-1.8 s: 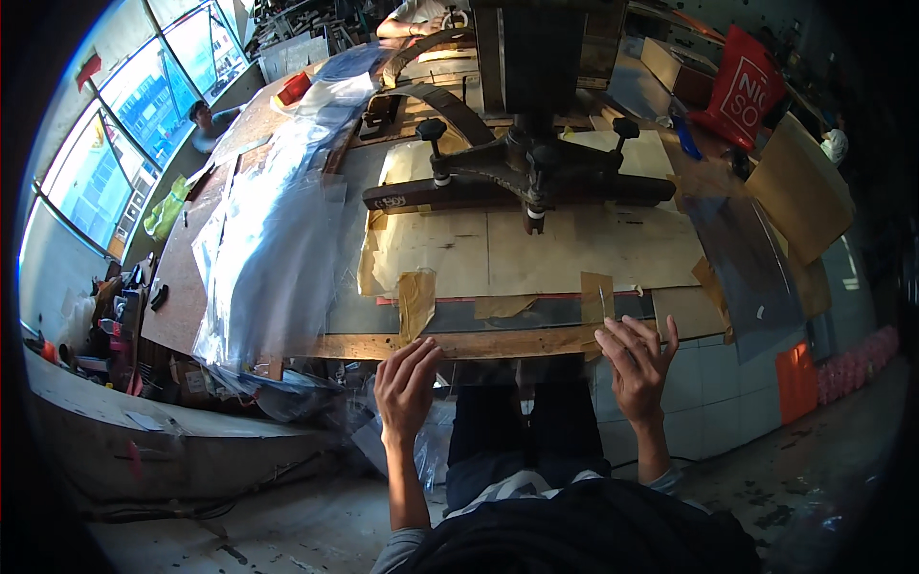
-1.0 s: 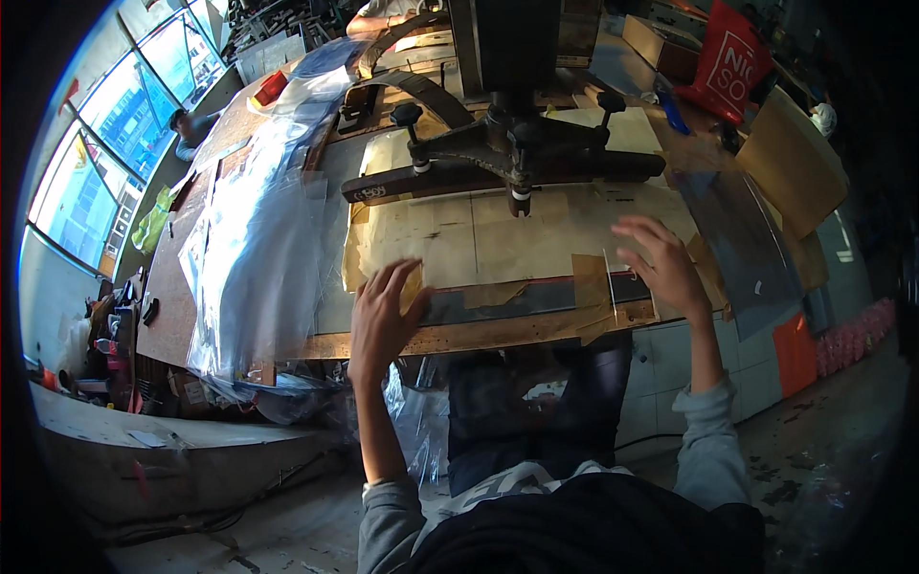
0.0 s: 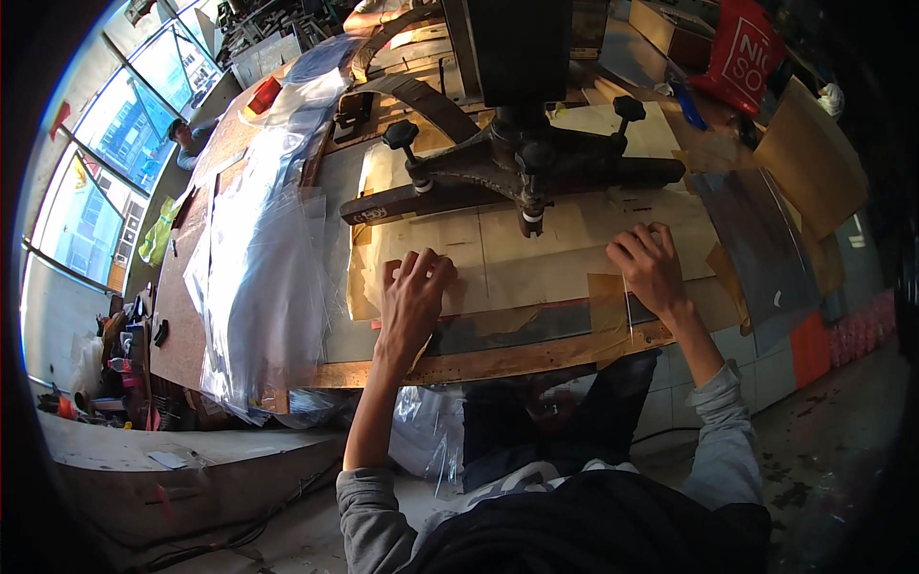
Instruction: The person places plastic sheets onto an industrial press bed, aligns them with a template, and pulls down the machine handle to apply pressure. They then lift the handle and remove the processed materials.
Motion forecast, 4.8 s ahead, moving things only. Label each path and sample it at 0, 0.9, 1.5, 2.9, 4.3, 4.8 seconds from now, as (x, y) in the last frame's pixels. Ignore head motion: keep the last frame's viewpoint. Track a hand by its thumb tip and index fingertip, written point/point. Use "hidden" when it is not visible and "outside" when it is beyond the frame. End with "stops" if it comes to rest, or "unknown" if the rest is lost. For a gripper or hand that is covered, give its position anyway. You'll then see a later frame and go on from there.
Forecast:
left hand: (439, 282)/(450, 271) (475, 287)/(456, 239) (466, 277)/(448, 232) unknown
right hand: (622, 253)/(618, 248) (592, 256)/(602, 224) (594, 245)/(599, 216) (596, 240)/(602, 214) (597, 235)/(602, 210) unknown

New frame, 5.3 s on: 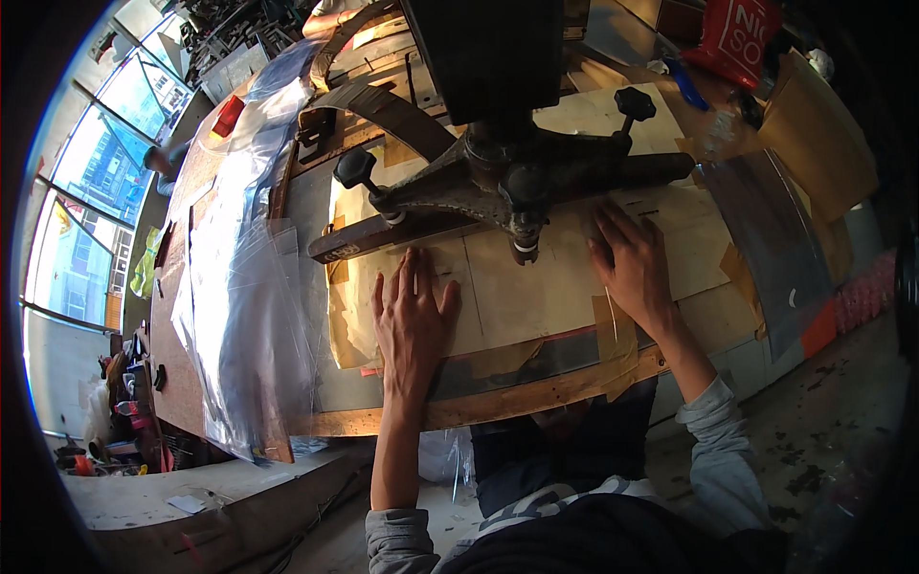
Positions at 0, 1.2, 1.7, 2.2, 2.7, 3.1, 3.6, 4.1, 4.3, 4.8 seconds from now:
left hand: (452, 285)/(421, 250) (509, 362)/(489, 331) (503, 381)/(493, 349) (502, 377)/(493, 347) (503, 380)/(493, 349) (501, 378)/(494, 349) (502, 376)/(495, 347) (505, 377)/(496, 352) (502, 390)/(493, 370) (456, 407)/(460, 394)
right hand: (596, 242)/(600, 214) (583, 347)/(593, 314) (597, 364)/(593, 323) (597, 361)/(591, 322) (597, 359)/(591, 320) (598, 358)/(591, 321) (596, 357)/(590, 320) (595, 359)/(594, 322) (570, 394)/(584, 342) (627, 353)/(610, 345)

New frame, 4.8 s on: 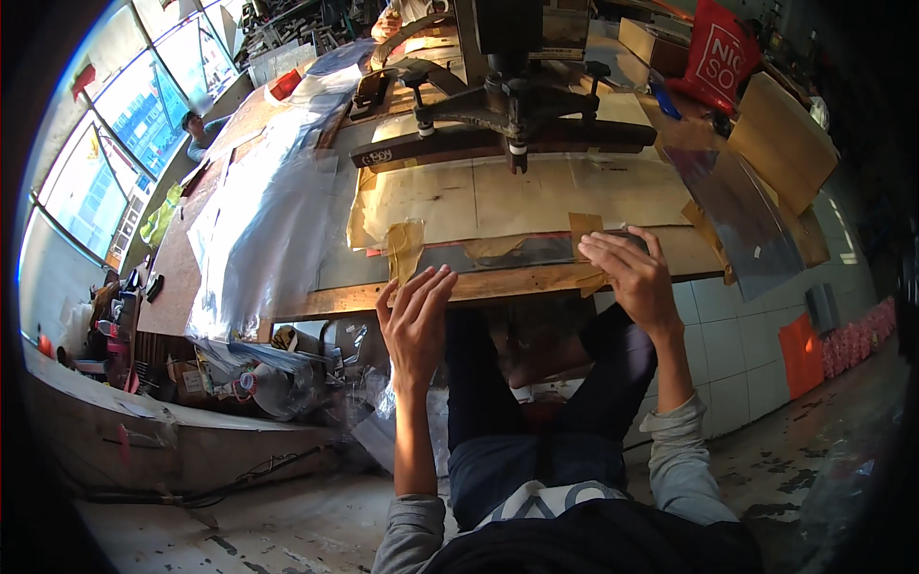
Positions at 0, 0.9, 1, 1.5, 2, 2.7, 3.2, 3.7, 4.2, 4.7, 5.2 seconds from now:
clear plastic sheet: (510, 212) (514, 221) (514, 218) (537, 172) (513, 192) (285, 255) (282, 229) stops
clear plastic sheet with white label: hidden hidden hidden hidden hidden hidden (743, 205) (743, 205) (743, 205) (743, 205) (719, 221)
left hand: (445, 293)/(452, 276) (437, 257)/(411, 228) (429, 253)/(406, 233) (410, 167)/(393, 150) (376, 194)/(363, 178) (240, 220)/(218, 224) (313, 236)/(298, 209) (425, 276)/(426, 276) (421, 284)/(423, 285) (422, 285)/(421, 287) (420, 292)/(419, 296)
right hand: (601, 260)/(585, 247) (605, 221)/(607, 198) (610, 216)/(612, 203) (678, 135)/(670, 131) (652, 149)/(643, 147) (680, 200)/(670, 208) (701, 178)/(702, 173) (678, 172)/(666, 153) (677, 170)/(667, 155) (677, 175)/(663, 160) (754, 191)/(765, 186)

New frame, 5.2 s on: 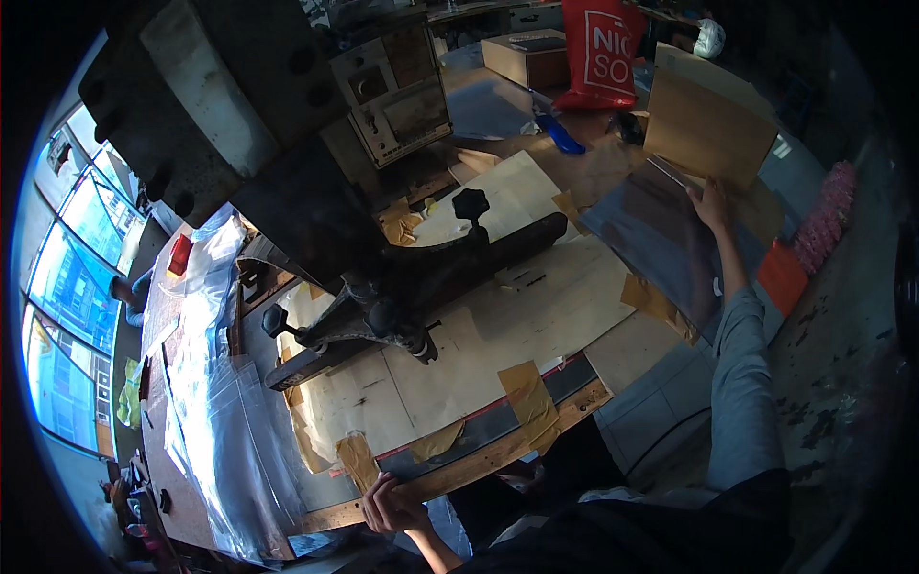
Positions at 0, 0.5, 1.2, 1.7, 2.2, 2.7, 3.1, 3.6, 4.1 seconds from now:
clear plastic sheet with white label: (661, 237) (662, 238) (736, 156) (650, 315) (494, 457) (477, 464) (465, 452) (468, 452) (456, 456)
left hand: (392, 488)/(393, 481) (388, 489)/(391, 482) (390, 472)/(393, 466) (485, 439)/(496, 374) (424, 429)/(387, 393) (416, 455)/(382, 434) (386, 454)/(378, 452) (429, 498)/(408, 458) (393, 479)/(388, 457)
right hand: (689, 188)/(699, 174) (693, 191)/(702, 184) (785, 115)/(783, 106) (787, 238)/(769, 233) (590, 397)/(587, 393) (641, 469)/(649, 458) (537, 420)/(526, 366) (514, 396)/(506, 343) (493, 387)/(486, 336)

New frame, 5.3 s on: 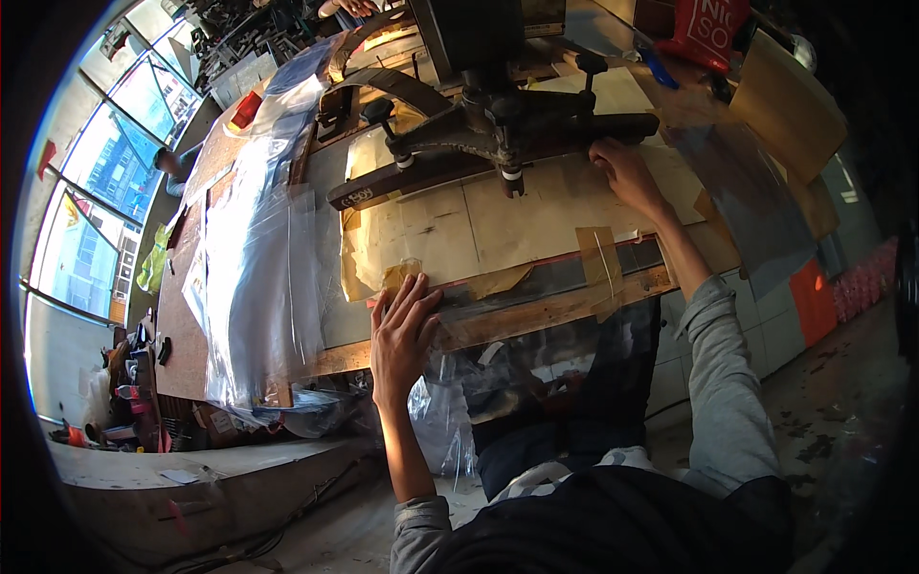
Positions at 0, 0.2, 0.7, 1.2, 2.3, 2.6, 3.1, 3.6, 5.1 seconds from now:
clear plastic sheet with white label: (517, 301) (521, 300) (537, 299) (529, 293) (524, 283) (517, 279) stops
left hand: (436, 318)/(435, 290) (440, 315)/(438, 287) (439, 314)/(438, 285) (435, 305)/(433, 280) (433, 294)/(430, 266) (434, 292)/(431, 265) (440, 294)/(433, 266) (437, 310)/(435, 291) (446, 320)/(437, 311)
right hand: (602, 163)/(597, 158) (623, 163)/(621, 158) (772, 307)/(770, 303) (715, 295)/(718, 288) unknown

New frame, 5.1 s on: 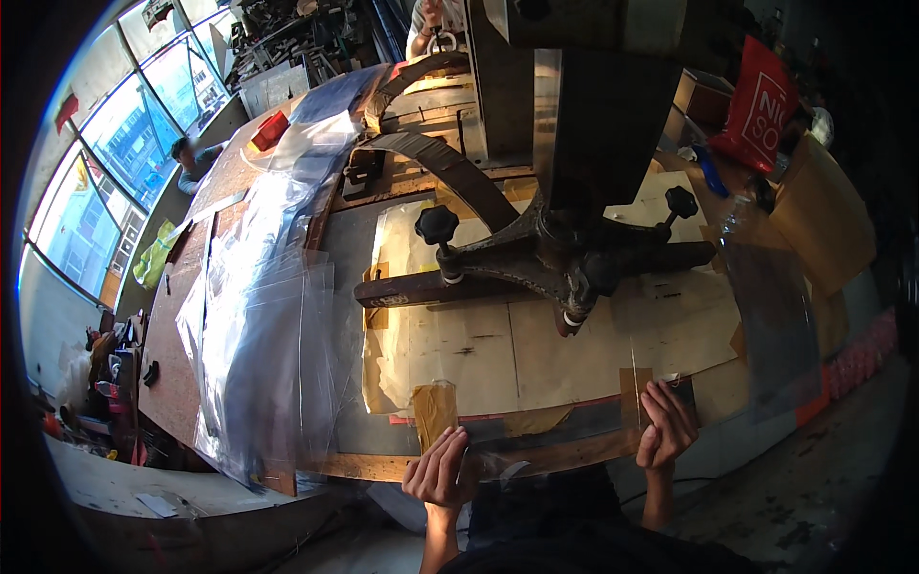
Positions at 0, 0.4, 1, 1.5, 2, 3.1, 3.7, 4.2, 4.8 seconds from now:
clear plastic sheet with white label: (546, 409) (548, 406) (561, 421) (569, 438) (565, 475) (532, 399) (544, 402) (549, 393) (546, 376)
left hand: (471, 446)/(461, 434) (466, 445)/(459, 431) (480, 461)/(452, 435) (461, 436)/(441, 414) (482, 509)/(465, 482) (452, 377)/(449, 339) (477, 404)/(476, 370) (506, 398)/(491, 345) (493, 358)/(476, 312)
right hand: (652, 425)/(648, 394) (651, 421)/(647, 393) (671, 434)/(679, 415) (683, 435)/(690, 399) (717, 432)/(719, 410) (598, 330)/(590, 317) (613, 355)/(609, 352) (597, 385)/(617, 339) (606, 338)/(623, 296)

